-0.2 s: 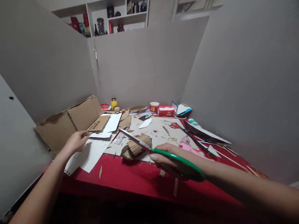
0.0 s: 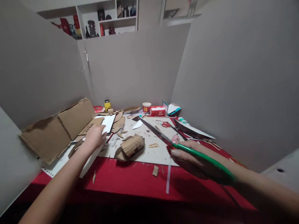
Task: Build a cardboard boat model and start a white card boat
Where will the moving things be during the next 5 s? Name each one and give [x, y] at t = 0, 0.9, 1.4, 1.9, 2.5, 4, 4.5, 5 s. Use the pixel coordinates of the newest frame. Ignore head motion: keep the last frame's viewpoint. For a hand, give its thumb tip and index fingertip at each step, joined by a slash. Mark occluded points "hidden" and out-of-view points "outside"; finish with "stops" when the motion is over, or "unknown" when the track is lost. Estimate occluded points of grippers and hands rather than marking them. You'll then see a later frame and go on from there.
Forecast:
green and orange scissors: [178, 146] [176, 145] [163, 146] [162, 150] [162, 152] [156, 178] [159, 194] [171, 127]
small square cardboard piece: hidden [119, 118] [137, 124] [136, 125] [136, 129] [123, 157] [116, 138] [111, 121]
left hand: [106, 134]/[105, 130] [120, 114]/[119, 114] [136, 125]/[134, 125] [135, 128]/[137, 129] [134, 130]/[137, 133] [123, 159]/[126, 164] unknown
right hand: [168, 151]/[184, 163] [168, 151]/[180, 155] [157, 154]/[161, 150] [154, 156]/[160, 154] [154, 157]/[159, 160] [150, 195]/[157, 178] [156, 210]/[168, 196] [174, 131]/[178, 129]

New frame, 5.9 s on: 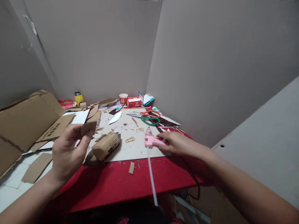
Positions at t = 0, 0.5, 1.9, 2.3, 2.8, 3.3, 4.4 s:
pink hot glue gun: [153, 141] [159, 158] [134, 160] [136, 158] [136, 159] hidden hidden
small square cardboard piece: [89, 128] [97, 132] [99, 132] [100, 132] [100, 132] [99, 132] [122, 142]
left hand: [92, 133]/[91, 128] [96, 137]/[99, 131] [99, 137]/[99, 131] [99, 137]/[99, 131] [99, 137]/[100, 130] [95, 139]/[98, 133] [94, 145]/[97, 137]
right hand: [155, 143]/[159, 144] [161, 165]/[153, 152] [125, 165]/[133, 166] stops

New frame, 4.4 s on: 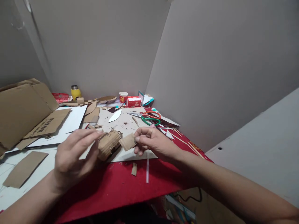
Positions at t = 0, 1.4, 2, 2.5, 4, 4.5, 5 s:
small square cardboard piece: [128, 142] [126, 150] [116, 148] stops
left hand: [97, 145]/[103, 135] [102, 150]/[109, 142] [96, 156]/[95, 136] [99, 147]/[103, 130] [96, 158]/[108, 141] [111, 140]/[109, 127] [110, 141]/[114, 130]
right hand: [133, 140]/[135, 140] [126, 145]/[126, 142] [120, 145]/[126, 143] [119, 144]/[125, 143] [117, 143]/[123, 145] stops

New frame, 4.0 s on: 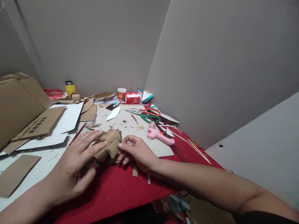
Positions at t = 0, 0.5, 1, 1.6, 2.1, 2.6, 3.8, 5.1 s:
cardboard boat model: [107, 145] [106, 144] [109, 143] [108, 146] [103, 153] [108, 155] [93, 154] hidden
small square cardboard piece: [113, 148] [113, 148] [114, 149] [114, 149] [113, 151] [119, 150] [108, 137] hidden
left hand: [94, 163]/[107, 144] [110, 141]/[107, 127] [109, 142]/[113, 130] [105, 139]/[103, 127] [75, 186]/[72, 175] [98, 165]/[92, 157] [78, 152]/[96, 143] unknown
right hand: [117, 144]/[123, 146] [117, 144]/[123, 146] [118, 145]/[123, 146] [122, 141]/[126, 143] [124, 135]/[128, 139] [109, 183]/[111, 183] [112, 180]/[111, 174] [147, 112]/[139, 111]

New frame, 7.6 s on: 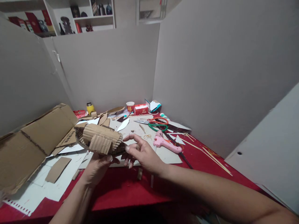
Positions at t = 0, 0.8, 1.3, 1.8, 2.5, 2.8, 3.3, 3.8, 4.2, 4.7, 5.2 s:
cardboard boat model: [100, 139] [101, 140] [113, 130] [111, 177] [118, 174] [122, 171] [122, 167] [123, 165] [124, 168] [123, 169] [128, 163]
small square cardboard piece: [100, 144] [97, 142] [111, 129] [122, 188] [128, 175] [134, 170] [133, 169] [135, 169] [136, 171] [136, 172] hidden
left hand: [113, 156]/[113, 140] [109, 155]/[111, 141] [119, 158]/[121, 155] [102, 143]/[105, 145] [126, 147]/[125, 146] [123, 147]/[122, 147] [124, 144]/[121, 147] [123, 146]/[123, 150] [123, 146]/[122, 149] [120, 140]/[121, 145] [117, 139]/[124, 146]
right hand: [125, 149]/[125, 143] [124, 159]/[122, 155] [130, 142]/[129, 142] [141, 159]/[136, 160] [133, 151]/[126, 151] [130, 149]/[124, 143] [124, 145]/[127, 148] [124, 147]/[126, 148] [126, 148]/[125, 150] [126, 146]/[125, 149] [121, 139]/[120, 142]

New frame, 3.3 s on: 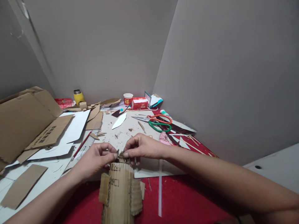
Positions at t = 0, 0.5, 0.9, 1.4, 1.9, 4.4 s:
cardboard boat model: [120, 192] [121, 189] [122, 192] [121, 197] [133, 200] [121, 160]
small square cardboard piece: [136, 197] [138, 198] [139, 200] [141, 203] hidden [137, 161]
left hand: [121, 155]/[117, 157] [120, 158]/[120, 162] [120, 157]/[118, 160] [116, 149]/[118, 154] [113, 153]/[123, 163] [101, 137]/[110, 142]
right hand: [122, 157]/[125, 159] [122, 160]/[124, 159] [124, 159]/[122, 161] [125, 158]/[124, 162] [121, 157]/[120, 159] [121, 145]/[125, 139]

